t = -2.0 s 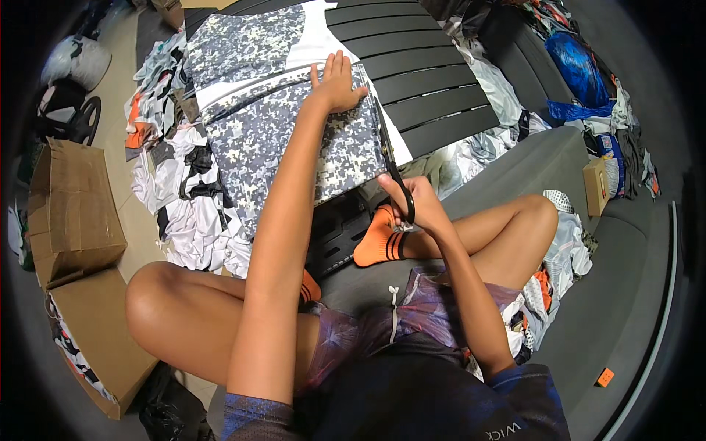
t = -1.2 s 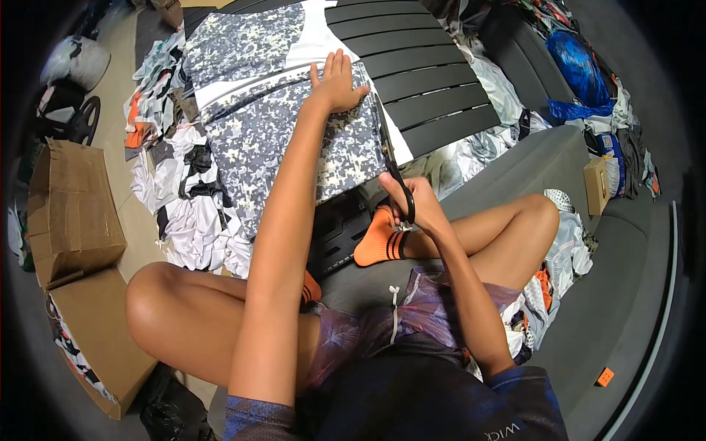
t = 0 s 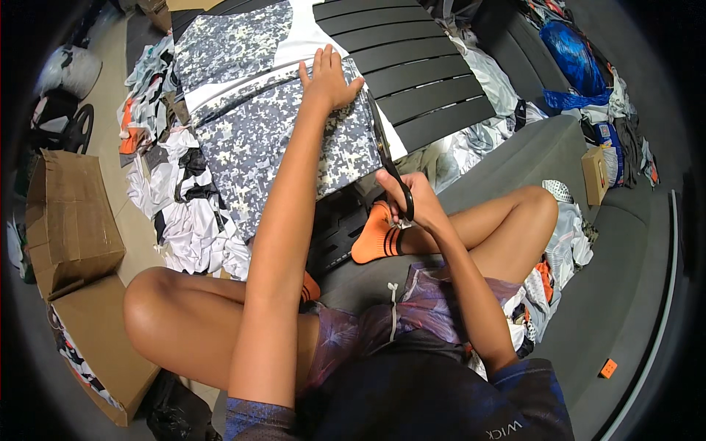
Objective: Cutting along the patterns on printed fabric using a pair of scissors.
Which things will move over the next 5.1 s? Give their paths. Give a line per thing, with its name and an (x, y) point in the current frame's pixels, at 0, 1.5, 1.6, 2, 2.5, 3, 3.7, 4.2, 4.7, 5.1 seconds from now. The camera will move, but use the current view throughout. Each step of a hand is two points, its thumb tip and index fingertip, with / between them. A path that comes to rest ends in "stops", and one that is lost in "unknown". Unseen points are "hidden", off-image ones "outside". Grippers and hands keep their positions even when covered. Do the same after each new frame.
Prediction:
right hand: (378, 173)/(397, 208) (377, 168)/(397, 206) (379, 170)/(400, 209) (375, 165)/(397, 200) (375, 165)/(396, 200) (380, 169)/(397, 204) (375, 160)/(395, 196) (379, 164)/(397, 201) (375, 157)/(395, 195) (377, 158)/(397, 194)

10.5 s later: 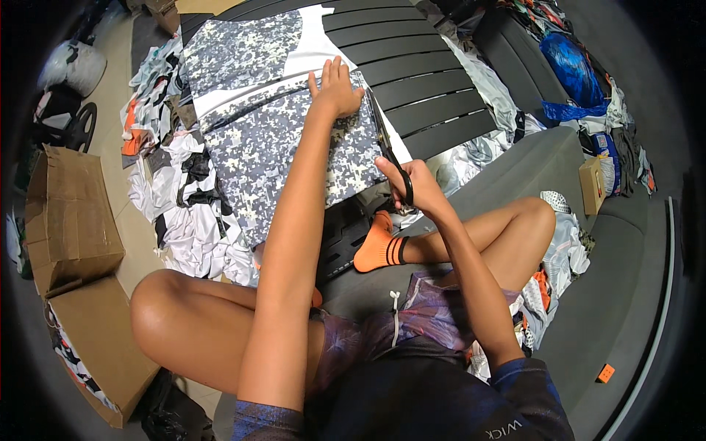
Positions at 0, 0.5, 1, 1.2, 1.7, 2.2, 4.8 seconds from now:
black-handled scissors: (388, 152) (388, 150) (388, 148) (387, 148) (388, 146) (388, 146) (388, 136)
right hand: (378, 160)/(398, 195) (381, 157)/(398, 192) (379, 156)/(399, 192) (378, 157)/(398, 192) (380, 153)/(399, 189) (380, 153)/(399, 188) (379, 144)/(398, 179)

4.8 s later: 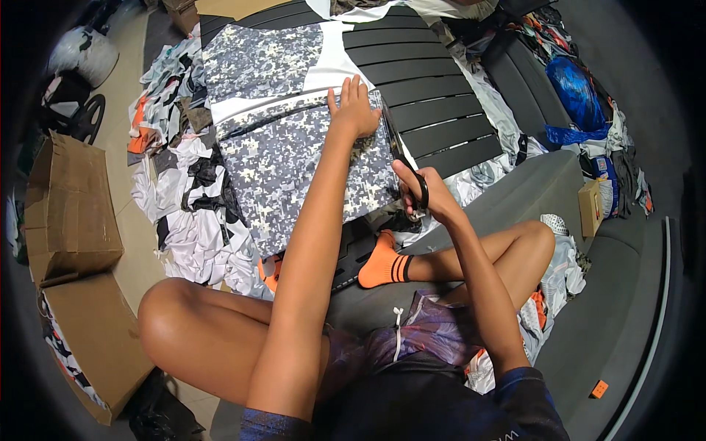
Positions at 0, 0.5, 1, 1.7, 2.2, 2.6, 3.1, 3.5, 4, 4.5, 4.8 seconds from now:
black-handled scissors: (403, 158) (402, 157) (404, 160) (400, 159) (402, 160) (409, 163) (400, 158) (411, 138) (398, 114) (405, 161) (405, 161)
gray camouflage printed fabric: (298, 130) hidden hidden (299, 130) (299, 129) (295, 124) (289, 118) (283, 119) (274, 119) (266, 120) (273, 122)
right hand: (394, 165)/(409, 199) (393, 162)/(408, 197) (394, 164)/(409, 199) (385, 163)/(408, 194) (400, 168)/(413, 200) (409, 178)/(421, 205) (402, 175)/(413, 199) (410, 145)/(430, 160) (409, 141)/(422, 127) (286, 52)/(295, 43) (340, 46)/(346, 44)

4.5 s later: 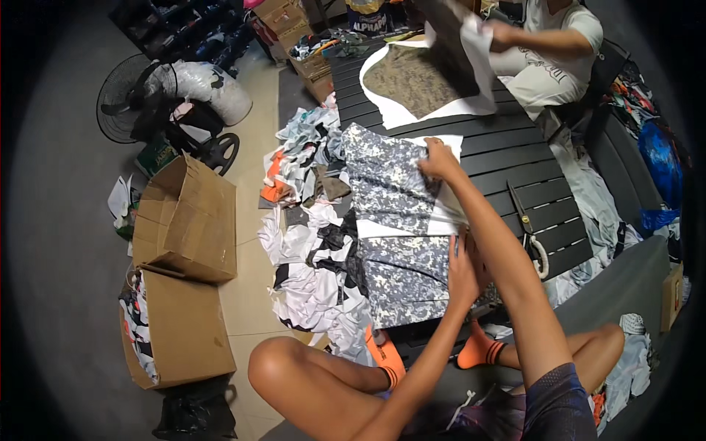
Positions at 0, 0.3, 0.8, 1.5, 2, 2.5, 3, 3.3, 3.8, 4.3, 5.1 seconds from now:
black-handled scissors: (528, 232) (528, 232) (528, 232) hidden hidden hidden hidden hidden hidden hidden (555, 279)
gray camouflage printed fabric: (405, 226) (410, 225) (452, 220) (458, 226) (452, 236) (463, 239) (460, 234) (450, 234) (459, 233) (466, 229) (467, 227)
left hand: (489, 257)/(476, 231) (474, 251)/(471, 229) (396, 201)/(380, 186) (455, 187)/(444, 161) (408, 191)/(387, 174) (469, 223)/(441, 193) (465, 192)/(446, 170) (429, 224)/(411, 204) unknown
right hand: (422, 157)/(428, 146) (468, 148)/(474, 145) (558, 151)/(564, 152) (565, 245)/(565, 248) (577, 232)/(575, 236) (574, 237)/(578, 229) (448, 255)/(449, 232) (455, 228)/(457, 204) (466, 242)/(462, 219) (481, 230)/(479, 219) (537, 286)/(537, 268)

